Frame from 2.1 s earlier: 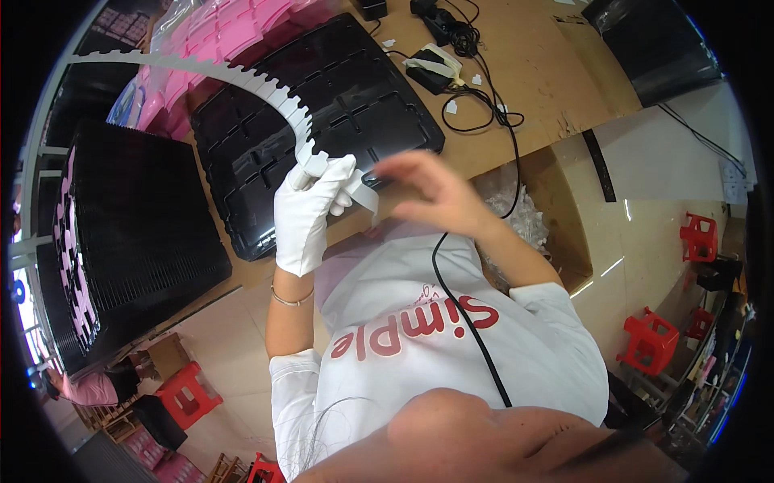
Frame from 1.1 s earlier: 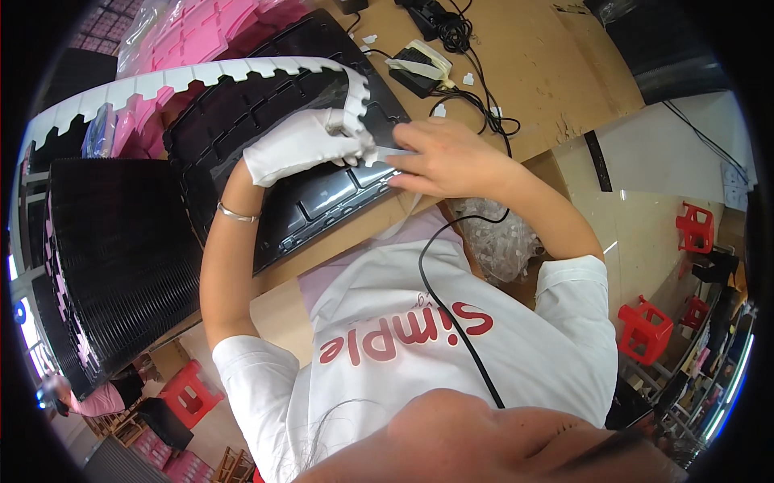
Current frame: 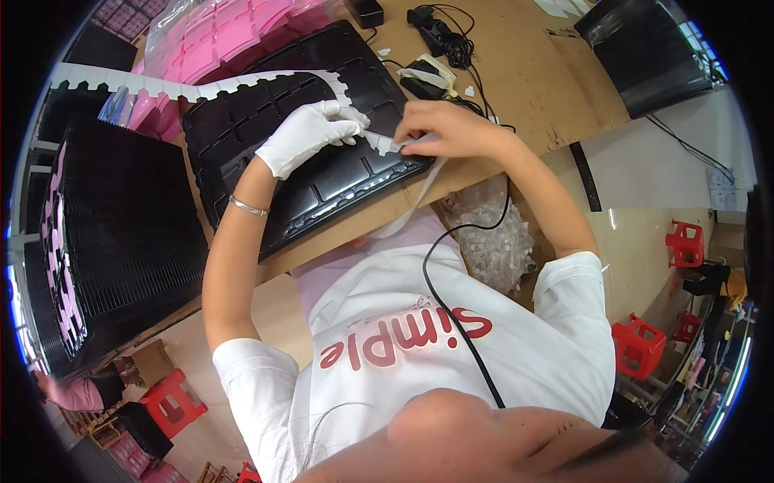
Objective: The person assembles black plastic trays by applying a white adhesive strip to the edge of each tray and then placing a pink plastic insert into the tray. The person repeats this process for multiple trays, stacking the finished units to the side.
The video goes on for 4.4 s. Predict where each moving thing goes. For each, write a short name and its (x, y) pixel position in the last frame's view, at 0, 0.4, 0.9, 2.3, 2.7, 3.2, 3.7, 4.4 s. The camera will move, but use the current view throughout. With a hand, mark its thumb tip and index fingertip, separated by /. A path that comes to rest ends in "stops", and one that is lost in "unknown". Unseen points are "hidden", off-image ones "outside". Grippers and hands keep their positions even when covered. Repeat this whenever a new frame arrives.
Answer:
white notched adhesive strip: (266, 76) (267, 75) (294, 62) (173, 132) stops
pink slotted insert sheet: hidden hidden hidden (221, 39) (221, 36) (212, 39) (231, 48) (279, 98)
left hand: (356, 125)/(364, 127) (356, 124)/(362, 126) (385, 105)/(388, 107) (236, 97)/(231, 94) (247, 84)/(243, 79) (256, 68)/(244, 50) (165, 137)/(178, 122) (210, 182)/(202, 183)
right hand: (410, 147)/(404, 139) (420, 149)/(396, 139) (427, 155)/(405, 150) (249, 37)/(248, 32) (242, 41)/(240, 33) (248, 39)/(254, 15) (308, 32)/(314, 32) (372, 94)/(377, 77)

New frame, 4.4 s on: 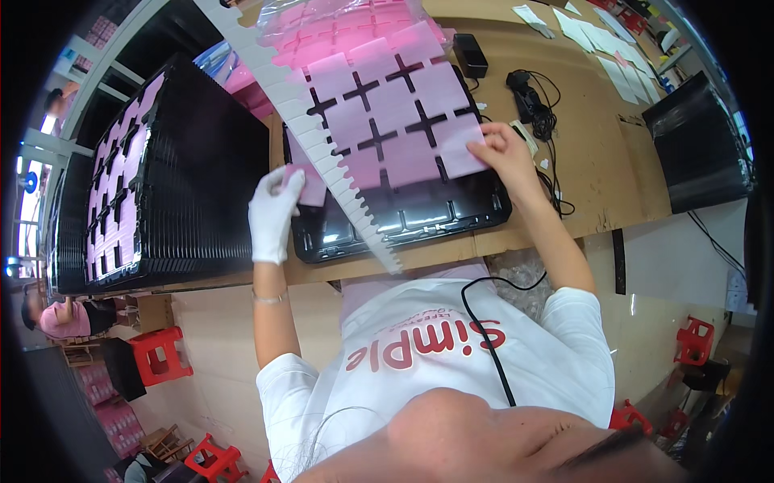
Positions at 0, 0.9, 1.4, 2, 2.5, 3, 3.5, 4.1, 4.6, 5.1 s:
white notched adhesive strip: (308, 135) (308, 135) (308, 135) (308, 135) (308, 135) (308, 135) (308, 135) (297, 170) (252, 178) (260, 170)
black plastic tray: (397, 163) (397, 163) (397, 163) (392, 161) (365, 152) (108, 173) (116, 196) stops
pink slotted insert sheet: (387, 121) (394, 158) (395, 155) (392, 158) (362, 150) (106, 171) (113, 198) stops
left hand: (302, 173)/(289, 171) (305, 136)/(294, 114) (321, 168)/(321, 142) (312, 227)/(289, 213) (264, 209)/(242, 189) (55, 261)/(55, 254) (126, 227)/(120, 195) (335, 215)/(337, 215) (304, 207)/(309, 205) (310, 207)/(314, 204)
right hand: (469, 145)/(475, 131) (448, 99)/(448, 81) (465, 138)/(457, 123) (496, 200)/(484, 185) (525, 197)/(523, 146) (528, 201)/(523, 162) (502, 200)/(494, 155) (378, 238)/(373, 221) (358, 246)/(360, 236) (316, 114)/(318, 110)

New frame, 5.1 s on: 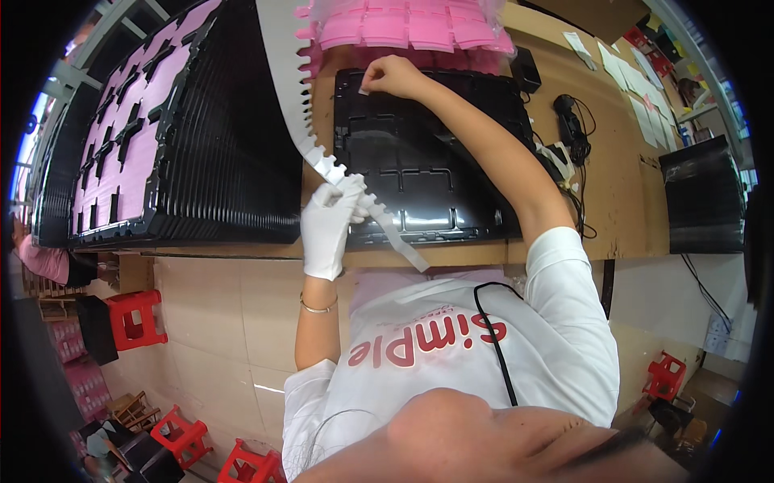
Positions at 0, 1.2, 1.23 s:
white notched adhesive strip: (302, 135) (284, 172) (280, 173)
left hand: (356, 186)/(359, 184) (341, 201)/(343, 199) (338, 203)/(341, 201)
right hand: (367, 89)/(370, 86) (387, 240)/(387, 235) (385, 244)/(385, 241)

